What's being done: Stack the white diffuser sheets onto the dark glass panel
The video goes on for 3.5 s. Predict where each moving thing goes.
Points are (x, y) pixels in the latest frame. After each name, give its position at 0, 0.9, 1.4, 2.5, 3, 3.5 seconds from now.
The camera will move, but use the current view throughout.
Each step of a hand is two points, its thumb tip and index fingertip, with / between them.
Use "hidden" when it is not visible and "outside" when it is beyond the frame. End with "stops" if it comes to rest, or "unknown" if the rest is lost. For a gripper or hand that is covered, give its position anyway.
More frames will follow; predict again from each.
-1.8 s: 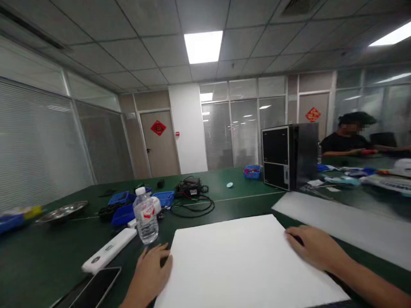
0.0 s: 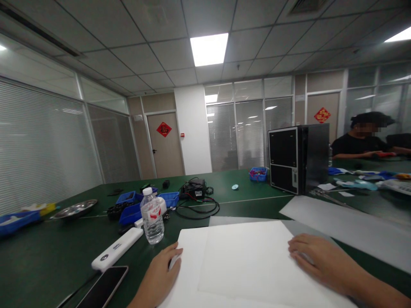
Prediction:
translucent diffuser sheet: (273, 261) (250, 261) (244, 266) (244, 266) hidden hidden
translucent diffuser sheet: (353, 229) (353, 229) (353, 229) (302, 252) (271, 258) (245, 267)
left hand: (180, 259)/(183, 251) (183, 258)/(183, 249) (180, 256)/(183, 247) (178, 258)/(178, 243) stops
right hand: (293, 254)/(286, 251) (289, 274)/(274, 253) (300, 246)/(291, 234) (292, 282)/(275, 266) (285, 263)/(275, 248) (287, 264)/(278, 258)

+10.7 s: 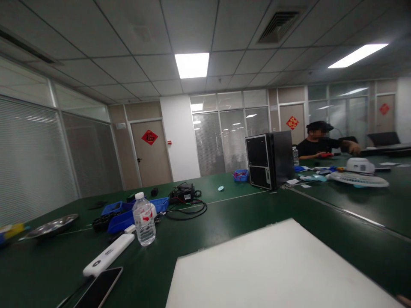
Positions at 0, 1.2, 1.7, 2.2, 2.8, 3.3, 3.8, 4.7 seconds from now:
dark glass panel: hidden hidden hidden (326, 226) (230, 263) (216, 253) stops
opaque white sheet: (270, 275) hidden hidden (311, 204) (327, 230) stops
translucent diffuser sheet: (270, 274) hidden hidden (311, 203) (356, 244) (337, 225) (317, 223) (217, 249)

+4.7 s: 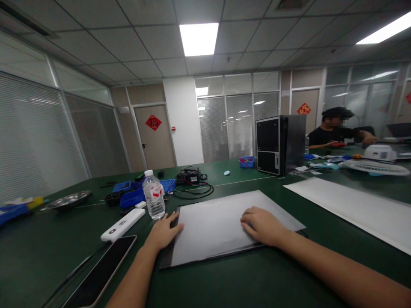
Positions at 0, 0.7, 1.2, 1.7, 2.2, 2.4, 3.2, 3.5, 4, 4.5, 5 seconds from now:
opaque white sheet: (356, 207) (356, 207) (356, 207) (356, 207) (356, 207) (356, 207) (356, 207) (356, 207) (356, 207) (356, 207) (364, 211)
translucent diffuser sheet: hidden hidden hidden (355, 204) (355, 204) (360, 207) (269, 202) (240, 218) (228, 223) stops
translucent diffuser sheet: (355, 207) (360, 209) (318, 213) (244, 220) (235, 220) (231, 222) (231, 222) hidden hidden hidden hidden
right hand: (243, 226)/(242, 226) (311, 202)/(320, 203) (269, 204)/(270, 203) (242, 223)/(241, 225) (253, 211)/(248, 208) (292, 194)/(291, 187) (268, 203)/(260, 196) (242, 240)/(233, 230) (257, 216)/(255, 218) (280, 199)/(280, 192) (301, 202)/(307, 200)

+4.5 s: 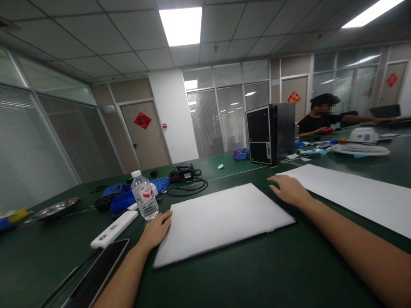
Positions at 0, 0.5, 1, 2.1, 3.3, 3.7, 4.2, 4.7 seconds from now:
dark glass panel: (220, 222) (220, 222) (220, 222) (220, 222) (214, 212) (221, 205) (212, 198) (217, 205)
opaque white sheet: (350, 192) (349, 193) (255, 200) (219, 220) (212, 207) (214, 201) (197, 194) (201, 198)
right hand: (270, 188)/(270, 181) (291, 189)/(296, 186) (241, 221)/(240, 220) (244, 211)/(243, 213) unknown

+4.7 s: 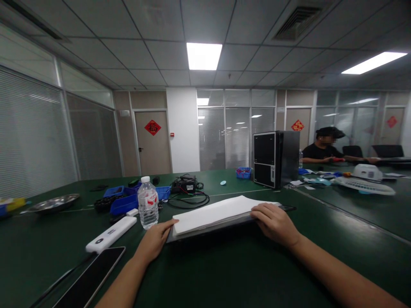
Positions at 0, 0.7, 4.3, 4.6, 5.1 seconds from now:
dark glass panel: (228, 222) (231, 226) (227, 241) stops
opaque white sheet: (225, 212) (228, 215) (337, 203) (337, 203) (314, 206)
left hand: (173, 231)/(179, 221) (174, 230)/(179, 215) (170, 236)/(175, 228) (163, 247)/(172, 237) (167, 247)/(174, 238)
right hand: (259, 221)/(248, 215) (259, 223)/(241, 219) (249, 273)/(240, 267) (273, 210)/(266, 207) unknown

